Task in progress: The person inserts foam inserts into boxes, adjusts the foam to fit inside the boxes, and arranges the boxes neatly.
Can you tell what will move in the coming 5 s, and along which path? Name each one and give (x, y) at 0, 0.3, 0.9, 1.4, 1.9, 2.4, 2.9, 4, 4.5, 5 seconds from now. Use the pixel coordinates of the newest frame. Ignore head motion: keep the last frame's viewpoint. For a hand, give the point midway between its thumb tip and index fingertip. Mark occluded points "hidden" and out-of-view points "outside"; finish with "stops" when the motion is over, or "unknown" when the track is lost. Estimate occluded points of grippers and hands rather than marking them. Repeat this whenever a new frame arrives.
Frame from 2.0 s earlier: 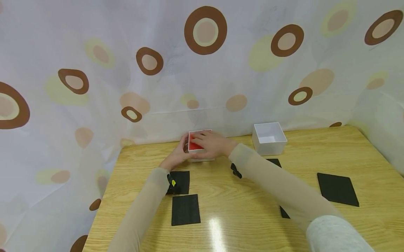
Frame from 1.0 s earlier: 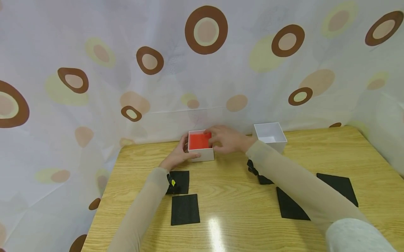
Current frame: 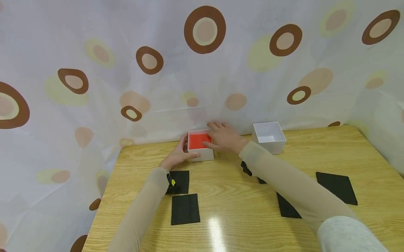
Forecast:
white open box: (269, 138) (269, 138) (269, 138) (269, 138) (269, 138) (269, 138) (269, 138) (267, 140) (263, 142) (262, 142)
right hand: (211, 139) (209, 139) (196, 149) (196, 149) (200, 151) (224, 142) (256, 133) (274, 132) (269, 137) (267, 138)

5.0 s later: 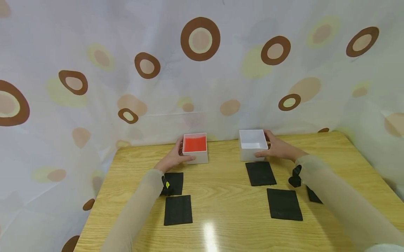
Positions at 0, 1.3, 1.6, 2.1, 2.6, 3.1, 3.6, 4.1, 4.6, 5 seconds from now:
black foam square: (174, 183) (174, 183) (174, 183) (170, 184) (169, 184) (168, 184) (167, 182) (166, 178) (170, 161) (198, 155)
left hand: (195, 145) (168, 177) (170, 181) (170, 180) (170, 182) (169, 182) (169, 180) (168, 177) (169, 163) (196, 155)

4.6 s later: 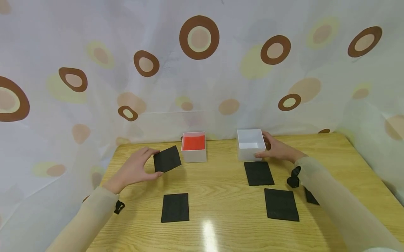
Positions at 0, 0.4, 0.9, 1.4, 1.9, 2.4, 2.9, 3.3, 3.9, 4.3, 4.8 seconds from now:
black foam square: (167, 160) (195, 154) (226, 143) (246, 140) (250, 139) (251, 139) (251, 139) (251, 140) (252, 139) (253, 141) (254, 142)
left hand: (168, 161) (194, 154) (224, 143) (243, 140) (248, 140) (249, 141) (253, 146) (255, 148) (259, 149) stops

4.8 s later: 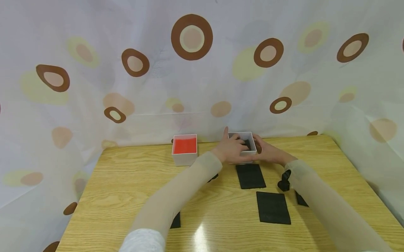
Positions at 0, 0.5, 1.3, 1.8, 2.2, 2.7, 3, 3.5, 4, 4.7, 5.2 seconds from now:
black foam square: (176, 221) (176, 221) (176, 221) (176, 221) (176, 221) (176, 221) (176, 221) (164, 223) (164, 222) (163, 217) (169, 211)
left hand: (254, 152) (255, 154) (245, 147) (228, 166) (204, 180) (179, 192) (171, 204) (169, 206) (170, 207) (171, 201) (175, 197)

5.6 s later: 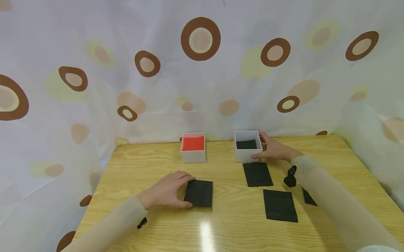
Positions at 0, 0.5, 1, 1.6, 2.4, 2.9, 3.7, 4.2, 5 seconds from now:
black foam square: (198, 193) (220, 168) (239, 149) (245, 138) (248, 140) stops
left hand: (199, 188) (218, 165) (235, 148) (243, 139) (247, 143) (257, 151) (251, 149) (257, 151) (260, 153)

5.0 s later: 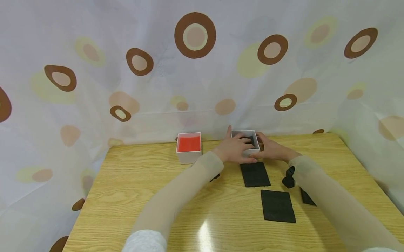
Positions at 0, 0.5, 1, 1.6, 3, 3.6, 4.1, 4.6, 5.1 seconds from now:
left hand: (258, 153) (258, 151) (258, 149) (248, 152) (241, 139) stops
right hand: (253, 142) (253, 142) (253, 142) (252, 142) (252, 143) (252, 142) (254, 144) (272, 165) (284, 197)

